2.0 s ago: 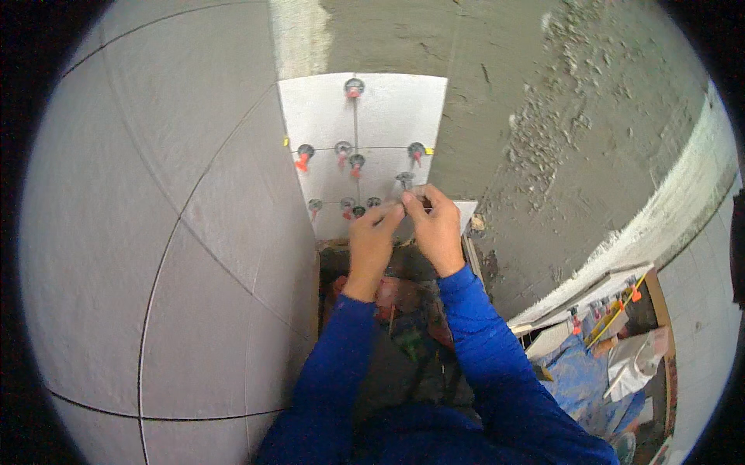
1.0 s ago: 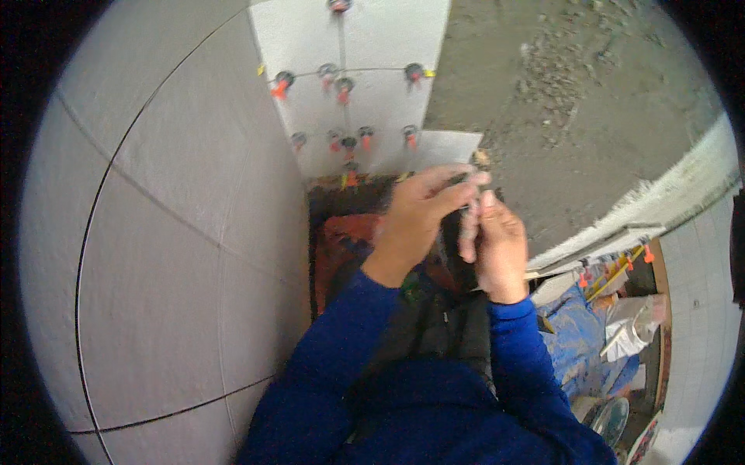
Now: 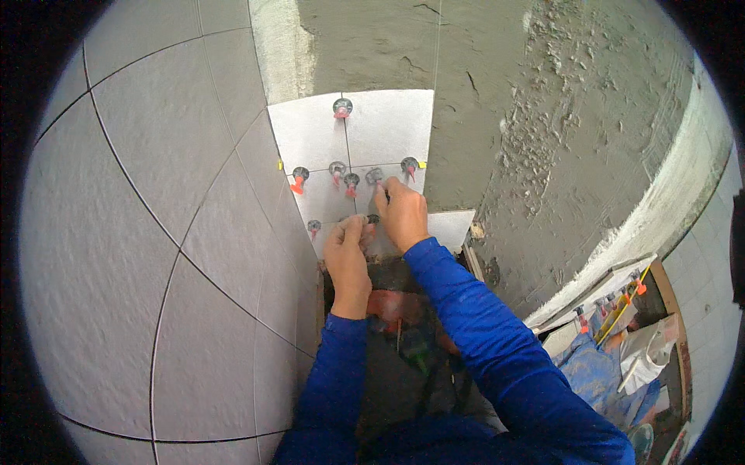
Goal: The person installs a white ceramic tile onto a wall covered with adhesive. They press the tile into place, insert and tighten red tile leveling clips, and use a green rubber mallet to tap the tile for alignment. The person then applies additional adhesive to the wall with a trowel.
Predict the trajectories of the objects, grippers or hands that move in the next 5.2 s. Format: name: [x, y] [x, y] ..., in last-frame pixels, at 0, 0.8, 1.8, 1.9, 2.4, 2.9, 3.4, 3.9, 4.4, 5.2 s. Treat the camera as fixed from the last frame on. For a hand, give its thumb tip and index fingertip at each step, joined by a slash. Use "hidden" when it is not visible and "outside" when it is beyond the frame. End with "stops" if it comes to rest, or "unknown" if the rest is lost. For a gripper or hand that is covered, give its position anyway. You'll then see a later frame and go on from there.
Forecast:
left hand: [355, 219]/[361, 217] [358, 225]/[364, 221] [360, 186]/[373, 194] [362, 184]/[374, 193] [365, 176]/[380, 172] [362, 182]/[365, 177] [365, 181]/[366, 178] [366, 181]/[367, 178] [371, 179]/[370, 181] [382, 192]/[399, 195]
right hand: [378, 188]/[387, 193] [382, 180]/[377, 193] [372, 179]/[367, 187] [372, 180]/[367, 187] [386, 166]/[391, 169] [372, 171]/[363, 181] [367, 167]/[369, 180] [362, 170]/[374, 181] [368, 167]/[381, 175] [428, 170]/[432, 182]

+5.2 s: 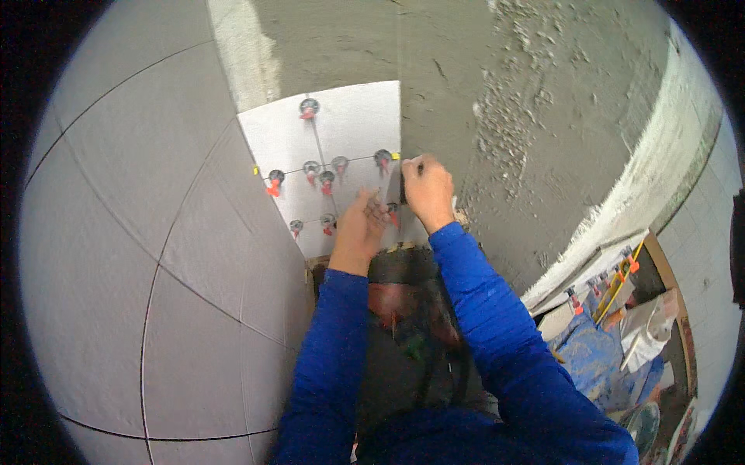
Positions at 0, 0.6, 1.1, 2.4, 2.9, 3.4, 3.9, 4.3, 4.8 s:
left hand: [359, 187]/[376, 188] [366, 159]/[376, 167] [381, 153]/[380, 160] [368, 155]/[348, 163] [374, 157]/[361, 163] [383, 154]/[365, 160] [313, 168]/[310, 177] [311, 196]/[307, 200] [300, 176]/[302, 184]
right hand: [402, 161]/[409, 173] [381, 161]/[374, 171] [381, 163]/[376, 171] [368, 165]/[371, 172] [372, 165]/[375, 172] [383, 169]/[379, 180] [340, 92]/[321, 84] [326, 91]/[305, 91] [327, 84]/[316, 80]

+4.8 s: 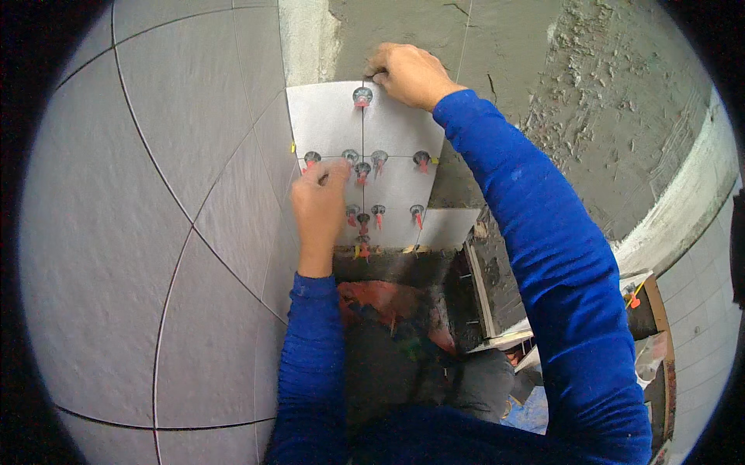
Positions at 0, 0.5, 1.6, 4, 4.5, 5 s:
left hand: [343, 163]/[340, 170] [344, 101]/[374, 106] [364, 93]/[363, 104] [354, 297]/[357, 298] [356, 297]/[359, 298] [344, 303]/[347, 304]
right hand: [383, 76]/[371, 70] [363, 95]/[361, 112] [350, 98]/[347, 112] unknown

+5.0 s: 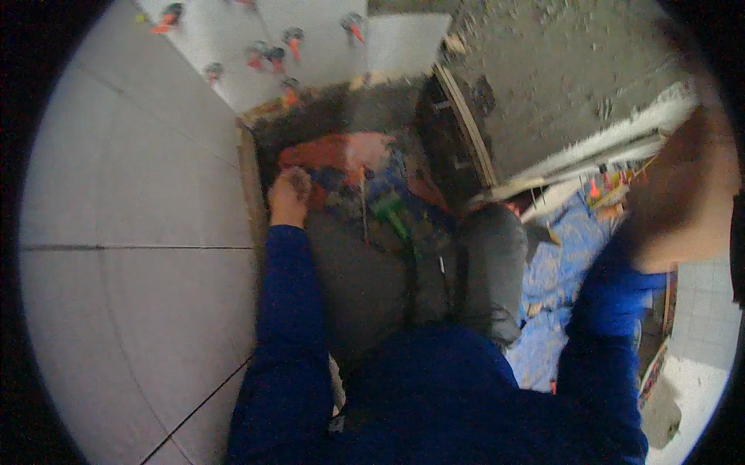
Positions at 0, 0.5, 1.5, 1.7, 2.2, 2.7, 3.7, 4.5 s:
green rubber mallet: [392, 217] [397, 216] hidden hidden hidden hidden [424, 236] [426, 233]
left hand: [296, 175]/[301, 174] [305, 167]/[310, 167] [324, 173]/[321, 170] [319, 173]/[319, 170] [318, 174]/[321, 175] [321, 171]/[320, 171] [319, 175]/[319, 177] [317, 176]/[318, 180]
right hand: [559, 133]/[569, 99] [402, 238]/[409, 230] unknown

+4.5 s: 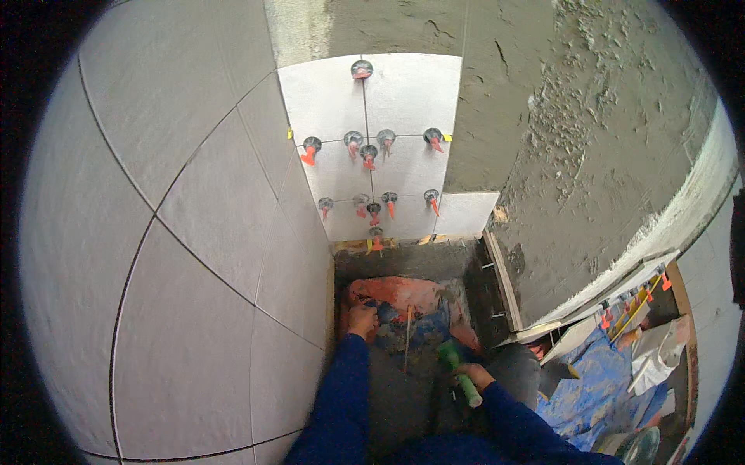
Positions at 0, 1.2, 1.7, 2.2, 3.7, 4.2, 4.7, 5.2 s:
green rubber mallet: [459, 370] [463, 318] [490, 194] [486, 185] [486, 188] [489, 181] [488, 182] [458, 306]
right hand: [456, 377]/[452, 375] [460, 341]/[472, 311] [476, 214]/[494, 181] [473, 209]/[494, 175] [475, 208]/[494, 173] [477, 205]/[496, 170] [476, 207]/[496, 172] [456, 332]/[468, 304]

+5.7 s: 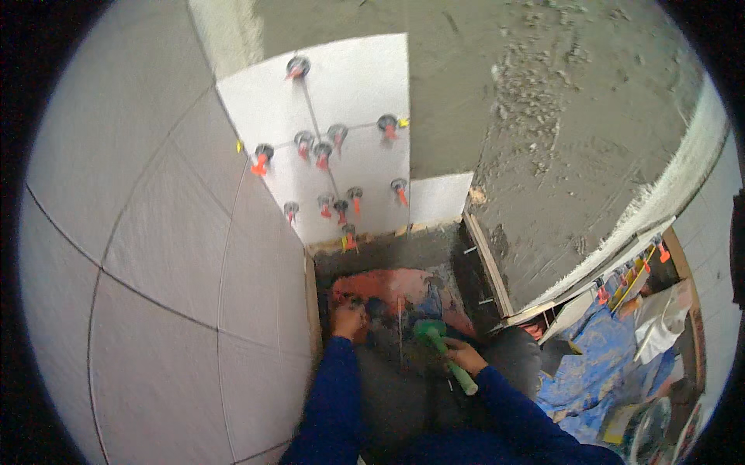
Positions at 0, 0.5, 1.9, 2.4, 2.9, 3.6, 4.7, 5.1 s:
green rubber mallet: [443, 350] [444, 312] [444, 330] hidden hidden hidden hidden hidden
left hand: [363, 306]/[363, 308] [366, 306]/[365, 309] [316, 158]/[324, 161] [313, 159]/[328, 167] [312, 156]/[323, 160] [320, 149]/[328, 157] [324, 147]/[339, 149] [325, 149]/[336, 153]
right hand: [442, 357]/[439, 342] [442, 339]/[446, 321] [424, 244]/[422, 231] [322, 164]/[319, 180] [324, 155]/[321, 169] [324, 159]/[318, 174] stops

